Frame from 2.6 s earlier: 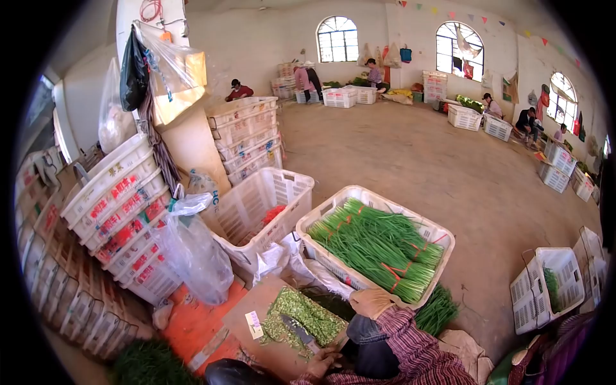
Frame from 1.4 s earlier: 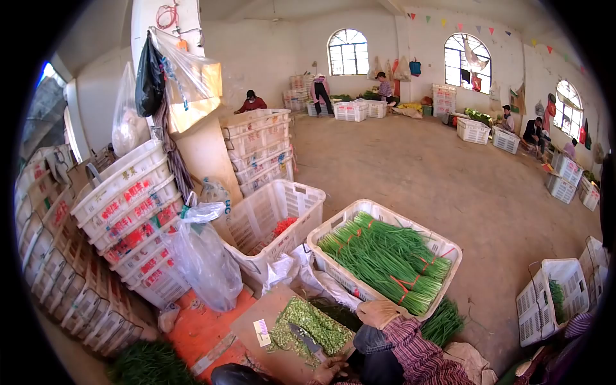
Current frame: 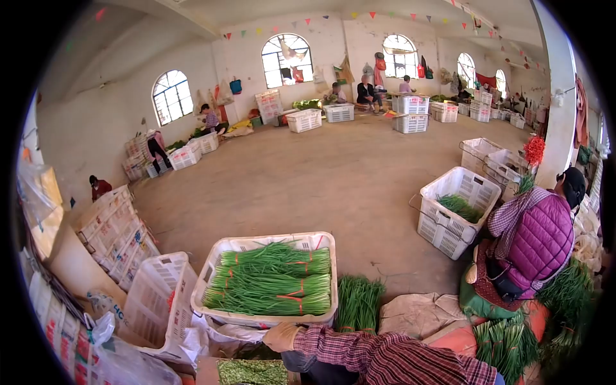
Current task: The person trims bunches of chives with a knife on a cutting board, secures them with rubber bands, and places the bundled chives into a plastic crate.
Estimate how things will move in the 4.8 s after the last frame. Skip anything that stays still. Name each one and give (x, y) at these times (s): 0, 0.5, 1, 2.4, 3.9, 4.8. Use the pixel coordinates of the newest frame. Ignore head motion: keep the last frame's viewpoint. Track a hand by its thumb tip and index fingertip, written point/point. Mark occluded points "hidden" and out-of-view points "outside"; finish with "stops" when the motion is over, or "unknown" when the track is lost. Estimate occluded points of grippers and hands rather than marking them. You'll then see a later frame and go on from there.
right hand: (274, 342)/(276, 340) (274, 342)/(276, 340) (272, 343)/(273, 341) (273, 342)/(275, 340) (264, 346)/(266, 341) (268, 357)/(269, 352)

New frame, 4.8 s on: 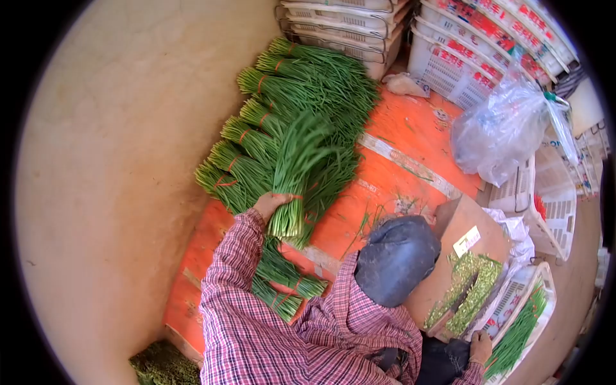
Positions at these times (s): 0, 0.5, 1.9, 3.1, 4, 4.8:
bunch of chives with a red band: (295, 173) (396, 157) (461, 282) (456, 273) stops
knife with a wooden handle: (454, 306) (454, 306) (464, 310) (454, 331) (458, 317) (459, 309)
left hand: (292, 196)/(294, 195) (368, 159)/(413, 166) (445, 309)/(480, 288) (447, 312)/(474, 287) (448, 305)/(467, 285) (446, 303)/(469, 282)
right hand: (476, 334)/(477, 334) (458, 333)/(460, 329) (447, 326)/(451, 320) (435, 343)/(451, 339) (451, 326)/(450, 326) (449, 320)/(450, 318)

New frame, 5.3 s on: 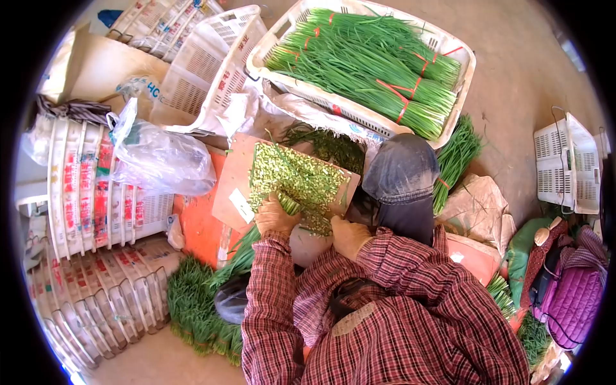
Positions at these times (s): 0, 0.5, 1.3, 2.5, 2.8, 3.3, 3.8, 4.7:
bunch of chives with a red band: (252, 241) (266, 229) (253, 228) (269, 235) (271, 229) (221, 205) (208, 236) (229, 224)
knife with a wooden handle: (325, 216) (320, 209) (308, 201) hidden hidden hidden hidden hidden
left hand: (299, 216)/(273, 199) (288, 234)/(254, 206) (266, 235)/(245, 208) (222, 192)/(213, 183) (159, 193)/(163, 182) (287, 253)/(308, 207) (195, 255)/(197, 224) (239, 247)/(246, 216)
right hand: (337, 234)/(340, 227) (325, 219)/(330, 213) (314, 211)/(321, 205) (264, 254)/(268, 193) (266, 242)/(262, 185) (219, 225)/(223, 170) (274, 262)/(260, 236) (250, 227)/(253, 224)

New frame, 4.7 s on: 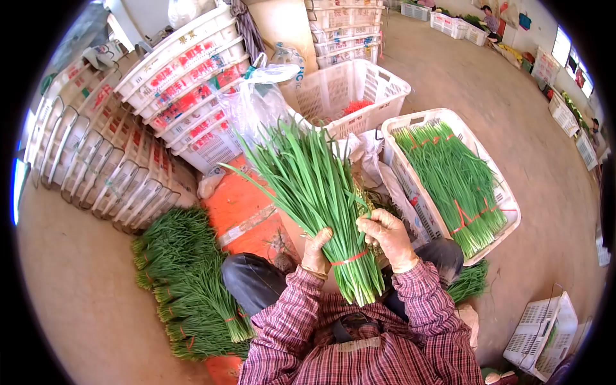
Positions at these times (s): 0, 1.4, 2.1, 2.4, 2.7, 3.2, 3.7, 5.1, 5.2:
left hand: (326, 231)/(335, 217) (344, 251)/(341, 227) (343, 253)/(342, 228) (341, 254)/(341, 227) (343, 254)/(344, 230) (336, 241)/(331, 224) (336, 224)/(328, 215) (325, 238)/(338, 230) (327, 239)/(338, 230)
right hand: (362, 222)/(360, 223) (363, 157)/(369, 137) (369, 164)/(369, 151) (371, 161)/(372, 152) (377, 158)/(380, 155) (404, 132)/(406, 133) (345, 264)/(358, 244) (346, 245)/(348, 231) (339, 244)/(341, 227)

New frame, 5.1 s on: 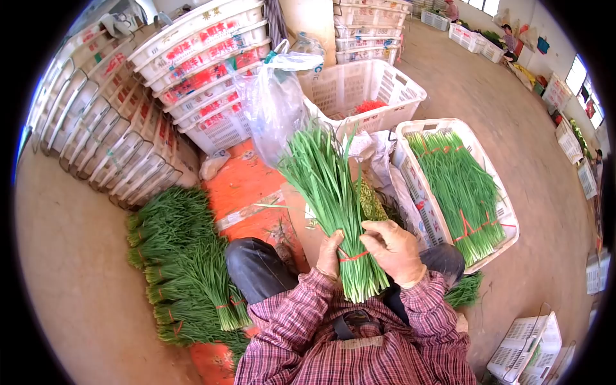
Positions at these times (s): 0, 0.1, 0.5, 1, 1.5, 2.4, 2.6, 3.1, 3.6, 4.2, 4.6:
bunch of chives with a red band: (337, 214) (337, 214) (339, 216) (342, 215) (340, 203) (351, 205) (352, 205) (353, 208) stops
left hand: (340, 231)/(352, 225) (342, 232)/(352, 224) (347, 235)/(348, 221) (350, 236)/(348, 221) (352, 240)/(347, 223) (361, 240)/(355, 223) (359, 239)/(356, 225) (361, 243)/(354, 227) stops
right hand: (365, 239)/(367, 226) (357, 238)/(361, 221) (358, 228)/(365, 203) (360, 223)/(359, 213) (361, 220)/(367, 212) (365, 217)/(372, 216) (366, 218)/(371, 216) (368, 211)/(375, 207) (374, 211)/(379, 208) (370, 215)/(376, 207) (372, 215)/(379, 211)

